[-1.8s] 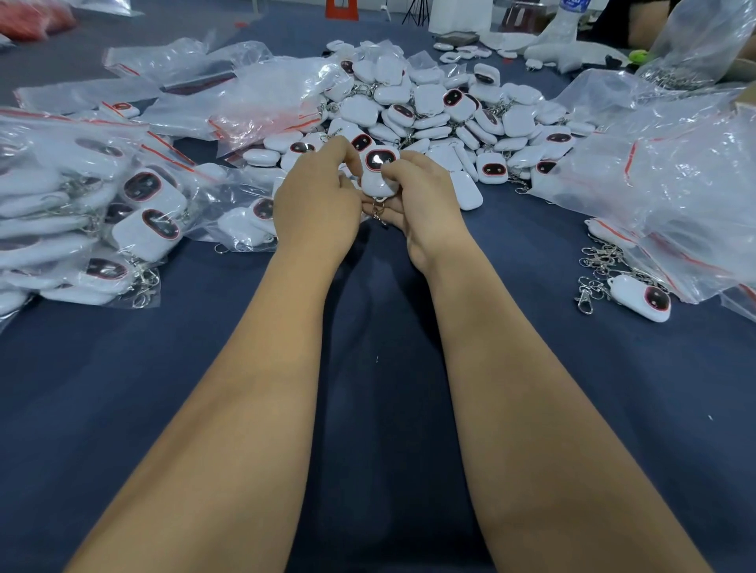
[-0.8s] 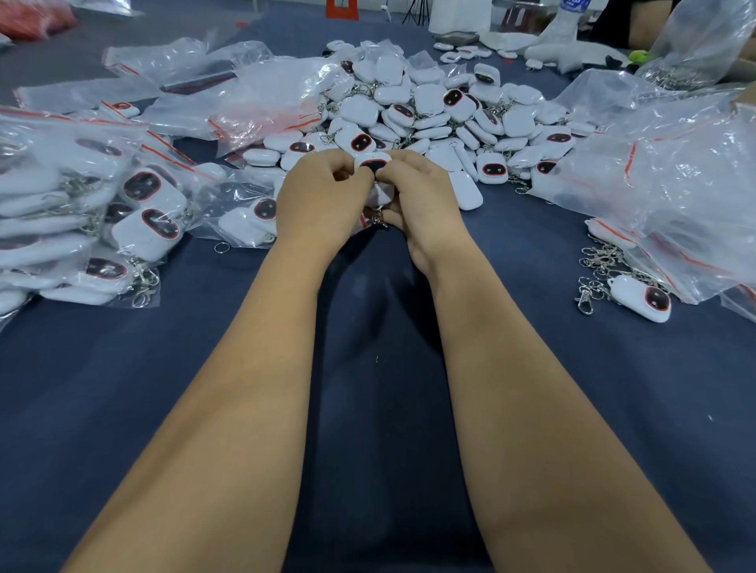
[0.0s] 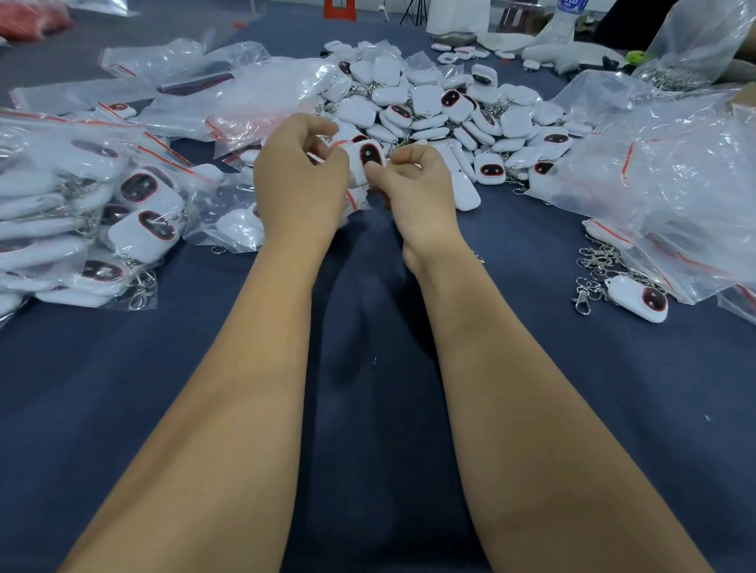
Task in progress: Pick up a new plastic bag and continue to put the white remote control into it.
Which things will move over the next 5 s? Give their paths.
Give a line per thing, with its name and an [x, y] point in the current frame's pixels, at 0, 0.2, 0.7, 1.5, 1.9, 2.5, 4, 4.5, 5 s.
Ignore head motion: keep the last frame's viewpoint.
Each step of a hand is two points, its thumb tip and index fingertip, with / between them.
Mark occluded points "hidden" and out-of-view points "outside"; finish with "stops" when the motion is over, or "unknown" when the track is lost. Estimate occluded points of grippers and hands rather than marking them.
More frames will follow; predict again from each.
white keychain remote control: [465, 191] [465, 191] [437, 187] [393, 180] [374, 181] [372, 181] [391, 168] [366, 156] hidden
left hand: [331, 154]/[340, 125] [344, 150]/[355, 126] [348, 174]/[376, 169] [331, 174]/[357, 164] [338, 171]/[356, 160] [359, 167]/[368, 173] [353, 182]/[358, 152] [336, 155]/[347, 126] [345, 165]/[363, 145]
right hand: [368, 171]/[386, 162] [346, 210]/[331, 210] [438, 206]/[453, 170] [380, 185]/[396, 163] [369, 196]/[372, 166] [376, 179]/[363, 170] [395, 169]/[397, 165] [358, 172]/[382, 162] [364, 194]/[343, 197]

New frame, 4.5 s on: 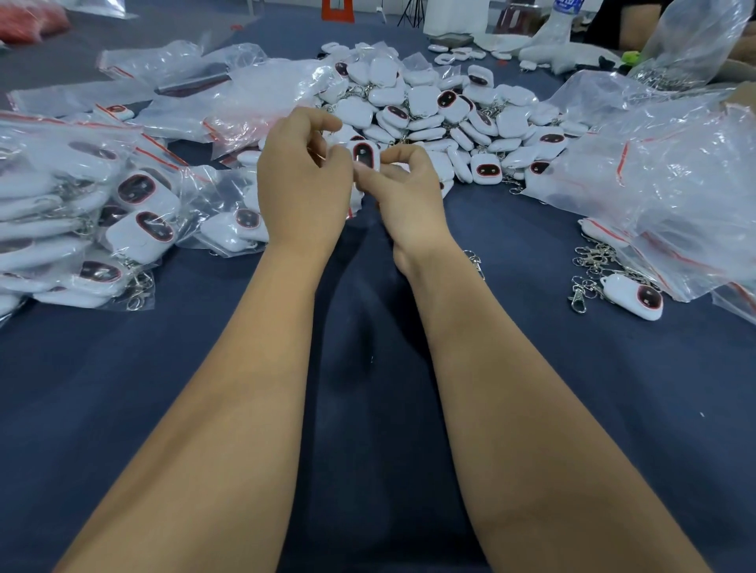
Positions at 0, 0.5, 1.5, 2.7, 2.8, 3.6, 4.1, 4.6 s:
white keychain remote control: hidden hidden [416, 178] [376, 163] [366, 172] [371, 182] stops
left hand: [333, 156]/[343, 127] [342, 166]/[360, 146] [333, 180]/[358, 164] [342, 176]/[363, 149] [343, 176]/[364, 154] [351, 175]/[363, 194] [357, 172]/[368, 182] [360, 170]/[365, 186]
right hand: [354, 172]/[379, 163] [361, 195]/[340, 198] [422, 199]/[420, 159] [377, 168]/[379, 152] [369, 184]/[370, 162] [359, 206]/[354, 179] [372, 190]/[358, 167] [374, 191]/[357, 165]

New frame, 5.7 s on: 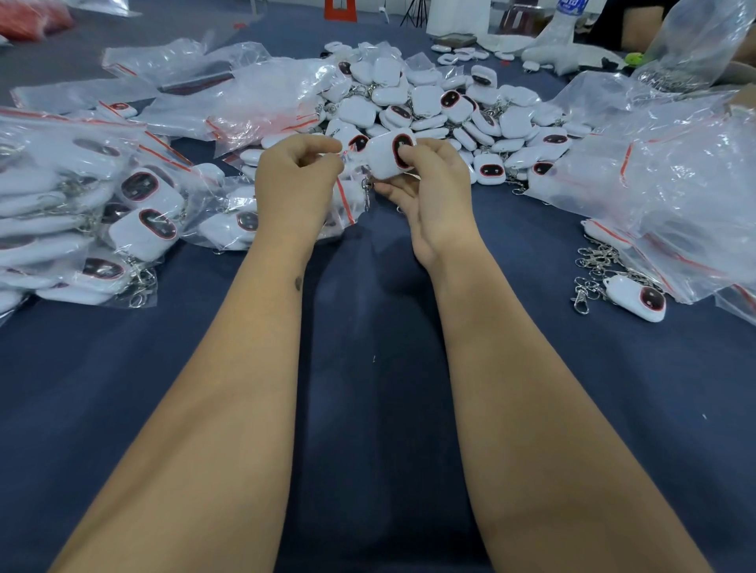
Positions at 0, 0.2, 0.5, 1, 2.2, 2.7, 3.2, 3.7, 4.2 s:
white keychain remote control: [390, 154] [367, 166] hidden hidden hidden hidden hidden hidden hidden
white keychain remote control: hidden hidden [442, 203] [442, 203] [385, 197] [371, 172] [372, 180] stops
left hand: [335, 162]/[346, 143] [338, 166]/[349, 146] [329, 154]/[337, 137] [342, 170]/[363, 157] [357, 183]/[367, 175] [351, 163]/[354, 159] [354, 171]/[360, 169] [360, 175]/[364, 183] [365, 171]/[362, 182]
right hand: [397, 156]/[405, 152] [373, 167]/[384, 161] [348, 190]/[344, 201] [374, 200]/[355, 198] [379, 201]/[369, 172] [375, 194]/[370, 169] [371, 198]/[369, 182] [380, 188]/[363, 171] [377, 195]/[360, 172]

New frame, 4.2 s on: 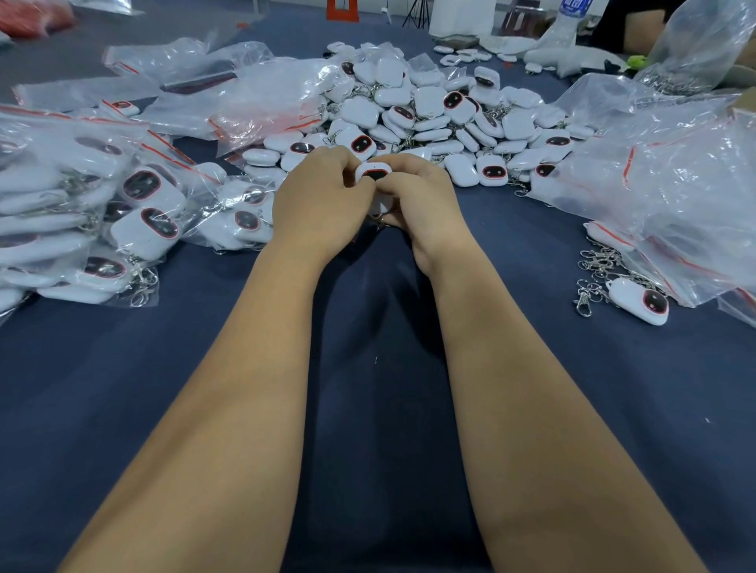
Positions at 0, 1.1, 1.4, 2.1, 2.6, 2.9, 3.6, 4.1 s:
white keychain remote control: [376, 185] [357, 160] hidden hidden hidden hidden hidden hidden
white keychain remote control: hidden hidden [394, 173] [387, 186] [396, 191] [390, 173] [376, 164] [380, 169]
left hand: [368, 171]/[365, 182] [332, 151]/[343, 125] [344, 153]/[359, 137] [337, 167]/[355, 154] [344, 172]/[364, 166] [349, 180]/[369, 170] [358, 151]/[365, 157] [365, 164]/[370, 164]
right hand: [380, 195]/[363, 172] [353, 177]/[371, 167] [343, 204]/[333, 206] [392, 201]/[383, 169] [377, 205]/[401, 164] [375, 176]/[405, 169] [369, 180]/[360, 171] [375, 189]/[361, 175]

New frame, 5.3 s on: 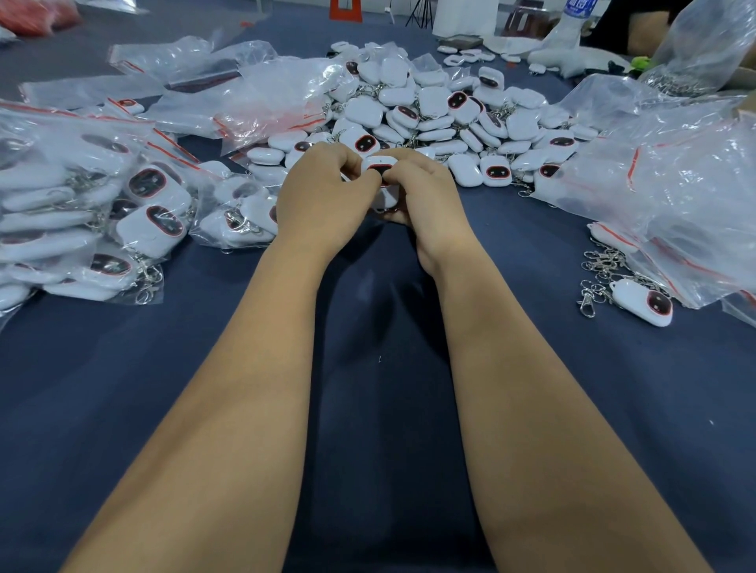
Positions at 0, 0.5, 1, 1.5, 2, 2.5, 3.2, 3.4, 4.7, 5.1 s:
white keychain remote control: [382, 180] [396, 169] [365, 155] hidden hidden hidden hidden hidden hidden hidden
white keychain remote control: [416, 181] [416, 181] [416, 181] [416, 181] [402, 183] [394, 200] [402, 151] [404, 161] [382, 179] [381, 180]
left hand: [371, 167]/[369, 176] [373, 185]/[379, 161] [332, 151]/[341, 126] [340, 148]/[357, 126] [336, 171]/[357, 153] [340, 171]/[361, 157] [354, 173]/[366, 140] [357, 176]/[368, 147] [363, 165]/[368, 183] [369, 165]/[367, 182]
right hand: [384, 180]/[365, 165] [397, 170]/[390, 164] [362, 168]/[372, 162] [365, 206]/[326, 195] [405, 206]/[408, 150] [407, 210]/[392, 178] [384, 171]/[398, 173] [386, 181]/[399, 177] [382, 175]/[394, 184] [381, 176]/[400, 185]

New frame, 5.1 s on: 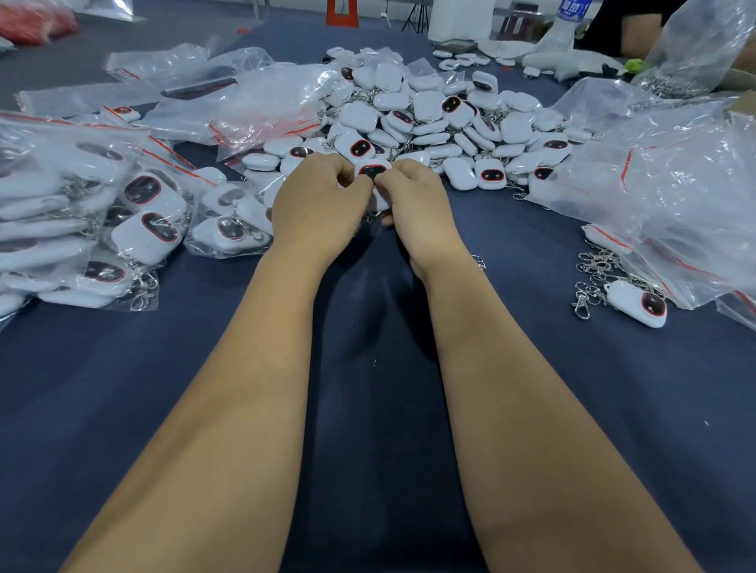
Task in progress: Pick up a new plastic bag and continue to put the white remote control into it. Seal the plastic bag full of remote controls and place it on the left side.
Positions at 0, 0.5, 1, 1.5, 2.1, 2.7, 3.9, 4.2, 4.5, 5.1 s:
clear zip bag with red seal: [246, 217] [246, 217] [244, 218] [242, 215] [347, 190] [379, 230] [372, 223] stops
white keychain remote control: [374, 184] [371, 179] [399, 169] hidden hidden hidden hidden hidden hidden hidden
left hand: [363, 169]/[361, 186] [360, 167]/[351, 180] [333, 185]/[330, 148] [334, 142]/[345, 123] [318, 147]/[318, 158] [362, 148]/[374, 187] [334, 140]/[363, 156] [318, 154]/[322, 155] [321, 152]/[321, 154] [323, 153]/[327, 155]
right hand: [375, 180]/[393, 189] [374, 183]/[388, 189] [401, 180]/[412, 164] [349, 194]/[332, 196] [394, 172]/[381, 156] [404, 165]/[419, 140] [409, 159]/[406, 163] [409, 161]/[406, 163] [417, 160]/[419, 159] [422, 166]/[417, 167]

